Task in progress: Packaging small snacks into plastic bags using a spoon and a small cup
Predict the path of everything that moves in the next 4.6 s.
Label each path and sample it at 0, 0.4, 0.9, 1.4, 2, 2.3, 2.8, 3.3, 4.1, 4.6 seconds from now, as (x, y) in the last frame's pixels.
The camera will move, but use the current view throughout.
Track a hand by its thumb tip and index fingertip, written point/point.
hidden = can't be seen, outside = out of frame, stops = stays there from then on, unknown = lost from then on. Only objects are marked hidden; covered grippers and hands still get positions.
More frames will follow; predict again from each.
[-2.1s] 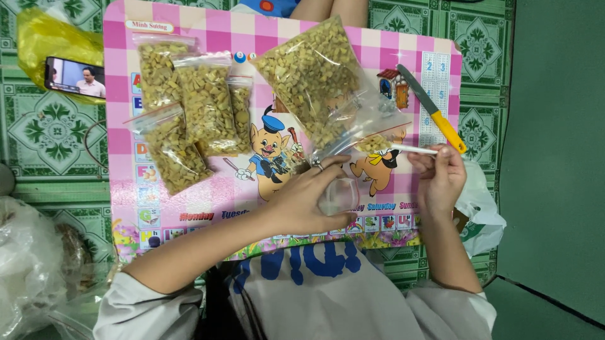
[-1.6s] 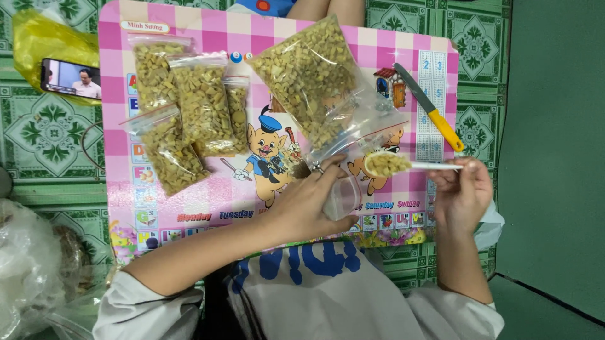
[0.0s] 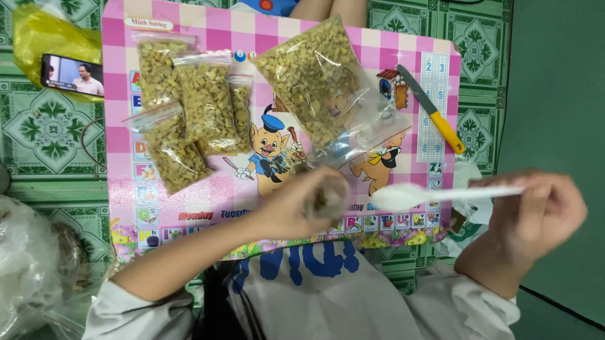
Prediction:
white plastic spoon: (444, 195) (396, 151) (356, 142) (359, 139) (395, 152) (404, 165) (409, 192) (385, 199) (453, 220) (427, 223)
small open clear zip bag: (326, 200) (269, 156) (298, 172) (296, 171) (346, 212) (346, 210) (351, 214) (348, 215) (346, 211) (348, 207)
left hand: (328, 223)/(343, 186) (286, 162)/(283, 130) (309, 158)/(309, 133) (314, 179)/(313, 146) (359, 235)/(357, 199) (362, 231)/(356, 189) (360, 237)/(358, 195) (362, 246)/(364, 204) (368, 213)/(377, 194) (385, 219)/(387, 201)
right hand: (532, 189)/(517, 187) (445, 162)/(440, 169) (384, 149)/(375, 145) (401, 147)/(394, 148) (442, 153)/(431, 152) (461, 161)/(449, 160) (481, 168)/(463, 172) (444, 186)/(433, 189) (507, 216)/(498, 217) (477, 224)/(461, 225)

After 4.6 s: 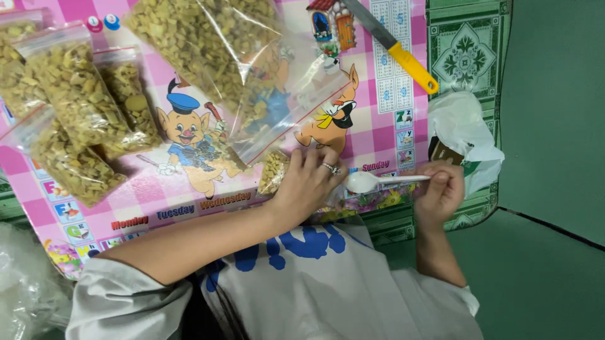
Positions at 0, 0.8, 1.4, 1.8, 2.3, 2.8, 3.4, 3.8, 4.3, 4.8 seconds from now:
white plastic spoon: (389, 179) (369, 205) (365, 125) (249, 123) (262, 117) (272, 94) (316, 110) (345, 120) (344, 167) (312, 212)
small open clear zip bag: (293, 178) (322, 206) (163, 189) (130, 166) (145, 170) (183, 211) (205, 225) (213, 211) (215, 207) (214, 217)
left hand: (340, 183)/(339, 162) (325, 215)/(332, 177) (215, 210)/(182, 153) (177, 171)/(119, 132) (184, 183)/(134, 135) (221, 223)/(175, 180) (238, 256)/(209, 194) (246, 239)/(211, 173) (252, 231)/(211, 177) (253, 242)/(198, 188)
right hand: (447, 174)/(431, 176) (425, 218)/(410, 211) (435, 138)/(425, 137) (291, 151)/(286, 143) (304, 127)/(291, 126) (322, 106)/(312, 103) (372, 119)/(357, 114) (408, 119)/(391, 117) (430, 157)/(404, 158) (385, 226)/(387, 225)

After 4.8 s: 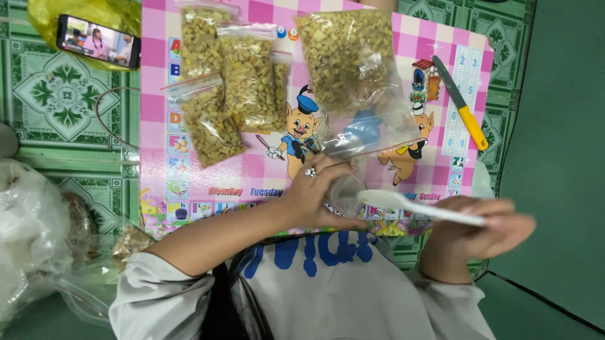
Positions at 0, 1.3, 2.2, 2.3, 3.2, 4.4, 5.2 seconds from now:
white plastic spoon: (421, 208) (352, 127) (363, 119) (368, 114) (371, 112) (390, 129) (390, 131)
small open clear zip bag: (345, 195) (301, 139) (320, 140) (320, 140) (315, 143) (353, 194) (345, 178)
left hand: (365, 223)/(351, 167) (324, 157)/(305, 100) (330, 154)/(334, 117) (330, 154)/(335, 118) (315, 132)/(328, 106) (366, 229)/(361, 176) (361, 211)/(348, 159)
right hand: (490, 221)/(492, 220) (374, 146)/(373, 145) (381, 137)/(381, 148) (390, 140)/(388, 146) (395, 128)/(390, 131) (415, 141)/(414, 141) (415, 141)/(416, 140)

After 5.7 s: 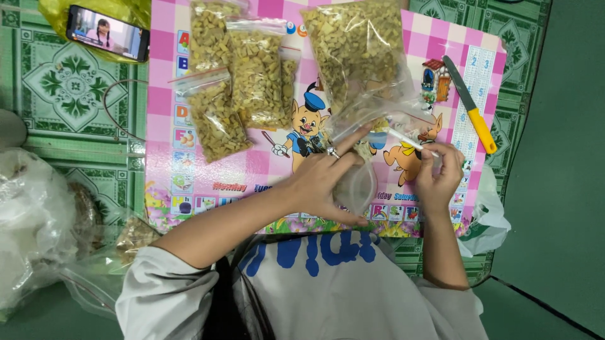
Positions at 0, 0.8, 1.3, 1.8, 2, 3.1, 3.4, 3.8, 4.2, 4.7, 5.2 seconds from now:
white plastic spoon: (401, 136) (406, 136) (418, 140) (425, 141) (428, 142) (428, 146) (426, 144) (433, 160) (416, 187) (368, 207) (367, 215)
small open clear zip bag: (354, 186) (355, 187) (357, 188) (356, 186) (356, 185) (355, 185) (355, 185) (355, 183) (352, 184) (357, 186) (355, 205)
left hand: (369, 232)/(364, 164) (370, 221)/(369, 165) (373, 212)/(369, 169) (373, 212)/(366, 165) (371, 213)/(366, 163) (369, 213)/(366, 158) (369, 211)/(365, 158) (370, 209)/(365, 155) (369, 208)/(364, 156) (367, 213)/(363, 164) (361, 230)/(365, 182)
right hand: (423, 147)/(426, 148) (451, 143)/(442, 143) (475, 149)/(462, 147) (482, 152)/(469, 151) (484, 154)/(469, 152) (484, 155)/(471, 154) (479, 153)/(468, 152) (493, 168)/(479, 167) (490, 189)/(475, 187) (398, 241)/(405, 226) (388, 260)/(388, 252)

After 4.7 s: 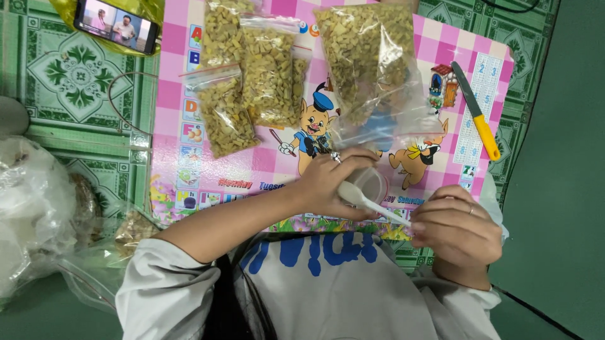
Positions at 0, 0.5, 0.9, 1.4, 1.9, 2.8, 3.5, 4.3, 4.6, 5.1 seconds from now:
white plastic spoon: (376, 207) (374, 215) (468, 198) (421, 152) (431, 136) (412, 130) (429, 114) (434, 130) (438, 123) (418, 117)
small open clear zip bag: (364, 186) (362, 204) (343, 177) (336, 143) (320, 130) (292, 102) (292, 102) (292, 102) (292, 102) (333, 104)
large zip bag of snacks: (373, 72) (373, 72) (373, 72) (373, 72) (373, 72) (380, 70) (377, 69) (383, 63) stops
left hand: (374, 213)/(373, 164) (367, 230)/(374, 181) (349, 199)/(354, 153) (356, 155)/(345, 115) (344, 150)/(321, 104) (346, 34)/outside (362, 23)/(344, 24) (333, 90)/(357, 2) (273, 164)/(273, 53) (349, 133)/(340, 67)
right hand: (405, 242)/(413, 227) (394, 260)/(395, 252) (568, 228)/(544, 214) (467, 180)/(455, 177) (447, 160)/(444, 153) (425, 149)/(429, 142) (439, 133)/(443, 125) (450, 147)/(452, 143) (448, 139)/(449, 133) (441, 126)/(435, 127)

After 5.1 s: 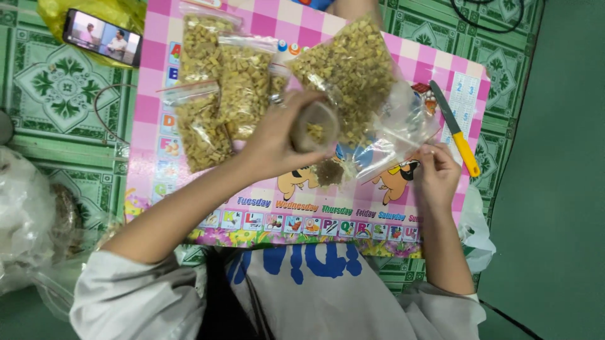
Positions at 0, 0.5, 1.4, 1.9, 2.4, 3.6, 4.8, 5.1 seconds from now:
white plastic spoon: (402, 138) (366, 133) (394, 147) (404, 152) (416, 158) (421, 204) (428, 193) (416, 194)
small open clear zip bag: (315, 127) (331, 121) (366, 214) (371, 198) (372, 198) (370, 205) (321, 192) (317, 187)
large zip bag of snacks: (359, 94) (359, 94) (359, 94) (354, 86) (359, 88) (355, 88) (344, 96) (344, 96)
left hand: (332, 154)/(322, 93) (346, 144)/(338, 92) (366, 237)/(374, 192) (377, 224)/(380, 176) (382, 222)/(382, 171) (375, 231)/(371, 180) (362, 211)/(368, 185) (362, 200)/(361, 177)
right hand: (424, 147)/(418, 148) (389, 143)/(382, 147) (429, 154)/(416, 158) (432, 158)/(422, 163) (454, 166)/(445, 173) (464, 207)/(462, 203) (467, 203)/(456, 207) (458, 203)/(444, 207)

